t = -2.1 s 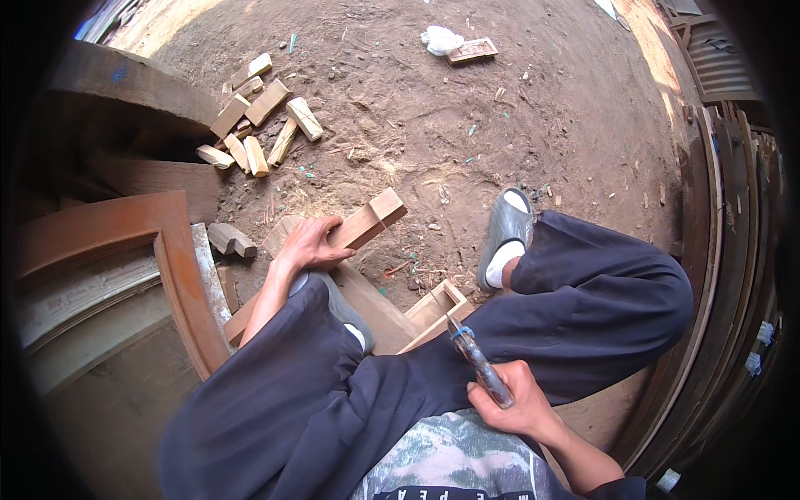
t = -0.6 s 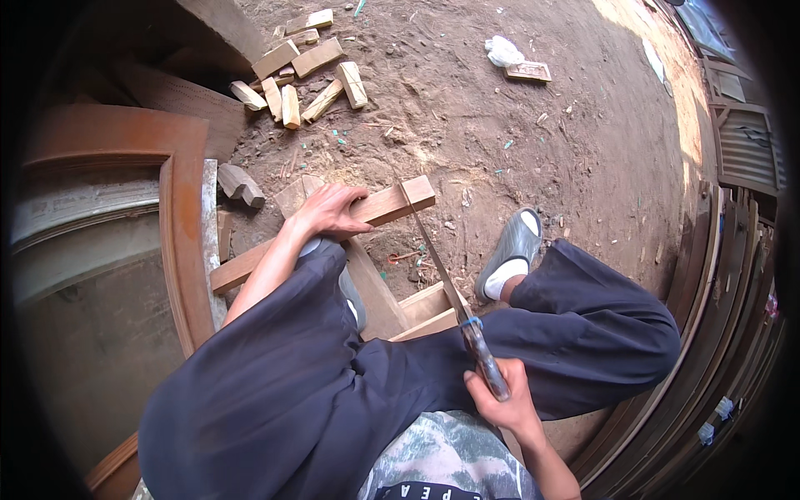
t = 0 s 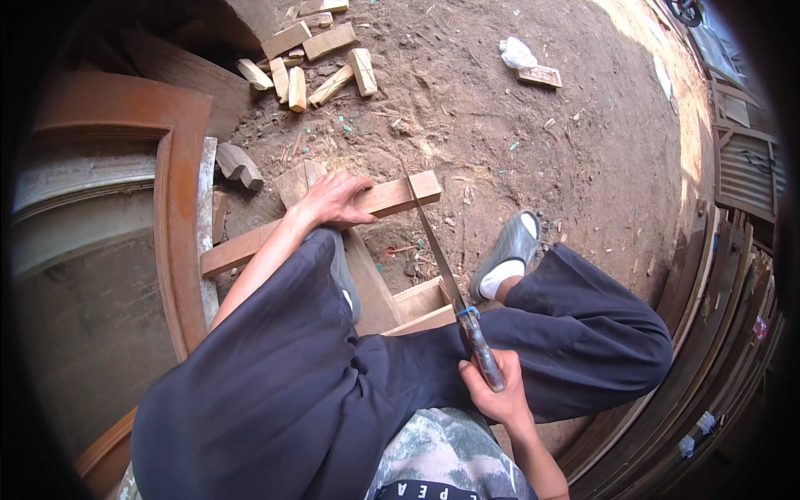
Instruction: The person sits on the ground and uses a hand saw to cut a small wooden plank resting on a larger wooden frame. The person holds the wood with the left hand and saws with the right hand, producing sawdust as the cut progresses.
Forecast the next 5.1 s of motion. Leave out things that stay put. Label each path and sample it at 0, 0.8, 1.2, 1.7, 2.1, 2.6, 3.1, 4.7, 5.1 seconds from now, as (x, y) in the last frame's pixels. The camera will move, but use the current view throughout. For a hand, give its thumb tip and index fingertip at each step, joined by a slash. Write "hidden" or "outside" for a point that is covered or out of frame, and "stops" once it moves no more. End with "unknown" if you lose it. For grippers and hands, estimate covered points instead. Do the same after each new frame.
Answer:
hand saw: (450, 282) (455, 300) (452, 304) (446, 273) (445, 268) (453, 300) (452, 297) (445, 265) (438, 256)
right hand: (464, 368)/(484, 385) (473, 389)/(493, 406) (462, 386)/(481, 403) (457, 360)/(474, 378) (455, 354)/(472, 373) (462, 383)/(479, 402) (462, 379)/(480, 398) (455, 342)/(472, 360) (449, 326)/(465, 343)

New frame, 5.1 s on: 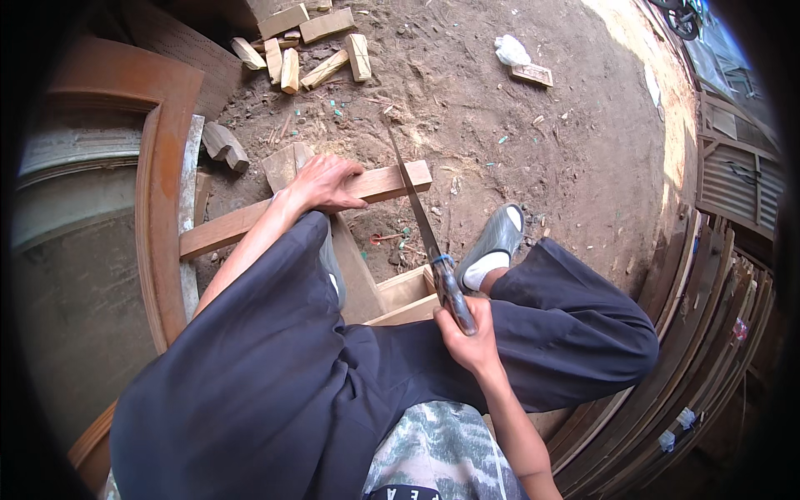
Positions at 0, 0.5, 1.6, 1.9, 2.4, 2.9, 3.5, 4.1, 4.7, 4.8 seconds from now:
hand saw: (430, 242) (431, 254) (427, 231) (433, 243) (426, 237) (438, 262) (448, 296) (432, 261) (549, 186) (568, 133)
long narrow wooden plank: (368, 186) (367, 185) (368, 185) (370, 186) (367, 185) (358, 184) (354, 184) (357, 184) (360, 175) (358, 165)
left hand: (361, 205)/(358, 172) (359, 204)/(355, 171) (362, 204)/(358, 169) (365, 205)/(360, 171) (363, 203)/(356, 174) (358, 206)/(350, 176) (356, 207)/(347, 176) (355, 202)/(352, 172) (361, 197)/(350, 167) (360, 187)/(348, 158)
right hand: (439, 314)/(455, 331) (438, 328)/(456, 345) (438, 299)/(450, 318) (441, 315)/(457, 333) (431, 305)/(450, 325) (434, 314)/(453, 331) (450, 357)/(472, 375) (435, 331)/(455, 350) (561, 290)/(570, 298) (581, 223)/(593, 237)

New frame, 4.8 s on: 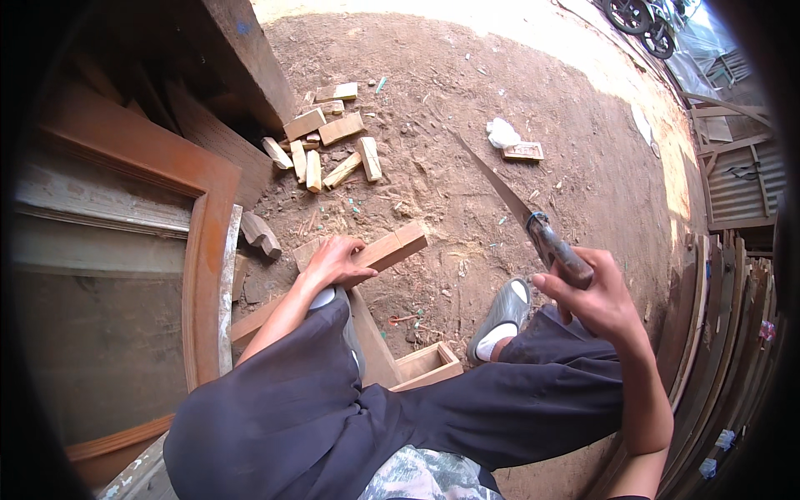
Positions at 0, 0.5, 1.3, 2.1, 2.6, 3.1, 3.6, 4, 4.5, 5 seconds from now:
hand saw: (521, 212) (479, 225) (470, 246) (447, 285) (460, 276) (449, 290) (447, 292) (435, 303) (435, 313) (446, 334)
long narrow wooden plank: (372, 256) (365, 261) (369, 263) (376, 270) stops
left hand: (375, 275)/(364, 251) (371, 272)/(359, 258) (370, 277)/(367, 256) (374, 288)/(364, 265) (376, 287)/(362, 270) (375, 287)/(366, 261) (375, 288)/(367, 264) (376, 291)/(368, 266) (376, 288)/(372, 260) (374, 289)/(366, 269)
right hand: (539, 285)/(557, 294) (523, 266)/(530, 274) (523, 290)/(542, 288) (506, 340)/(527, 340) (508, 347)/(524, 335) (490, 351)/(505, 338) (491, 356)/(506, 343) (466, 379)/(485, 383) (457, 380)/(473, 398) (473, 407)/(484, 415)

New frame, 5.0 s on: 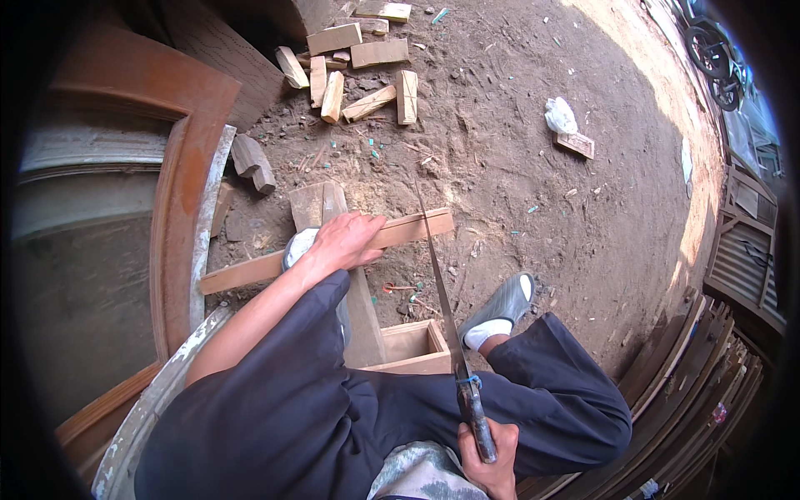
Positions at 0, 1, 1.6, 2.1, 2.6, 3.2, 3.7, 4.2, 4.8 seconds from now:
hand saw: (454, 341) (455, 333) (454, 329) (455, 328) (456, 329) (455, 339) (457, 344) (452, 351) (459, 317)
right hand: (463, 429)/(471, 439) (468, 422)/(473, 429) (469, 416)/(479, 430) (470, 416)/(476, 425) (467, 415)/(479, 430) (464, 424)/(474, 438) (470, 432)/(476, 442) (460, 435)/(467, 444) (468, 396)/(476, 409)

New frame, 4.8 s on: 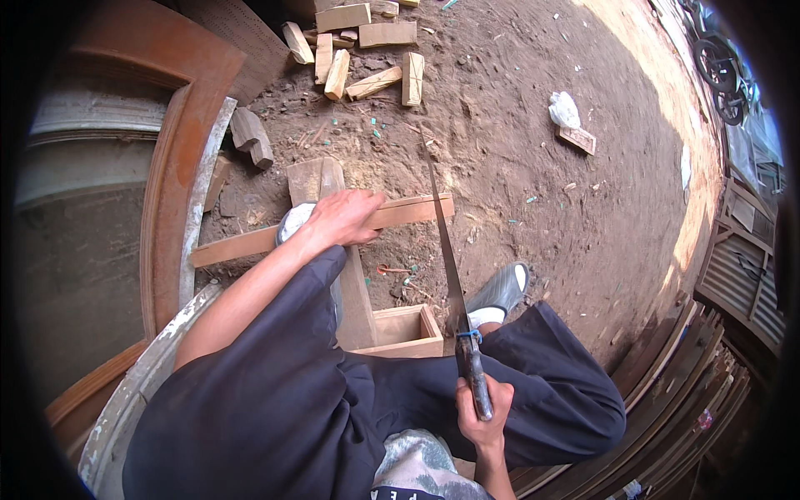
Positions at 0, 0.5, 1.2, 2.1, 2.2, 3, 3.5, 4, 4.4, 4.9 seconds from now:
hand saw: (456, 300) (443, 274) (445, 296) (451, 294) (452, 294) (454, 302) (450, 323) (453, 329) (446, 332) (454, 328)
right hand: (462, 382)/(470, 396) (453, 354)/(460, 366) (450, 382)/(449, 385) (466, 384)/(470, 398) (465, 386)/(474, 399) (466, 390)/(471, 403) (458, 410)/(468, 428) (460, 417)/(466, 430) (446, 418)/(453, 437) (444, 424)/(471, 438)

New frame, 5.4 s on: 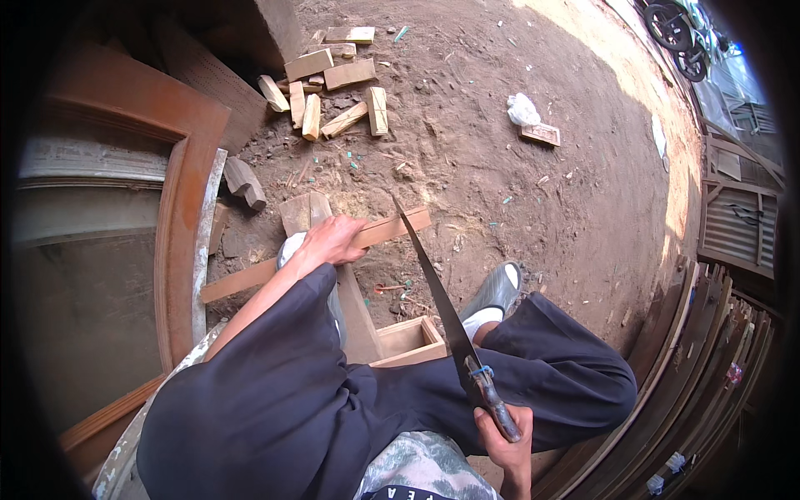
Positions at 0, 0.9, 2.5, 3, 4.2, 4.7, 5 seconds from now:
hand saw: (454, 330) (440, 325) (446, 310) (456, 320) (428, 296) (438, 300) (435, 301)
right hand: (477, 410)/(484, 429) (492, 402)/(499, 420) (473, 390)/(479, 406) (482, 395)/(488, 413) (443, 370)/(450, 386) (458, 376)/(467, 393) (456, 376)/(465, 392)

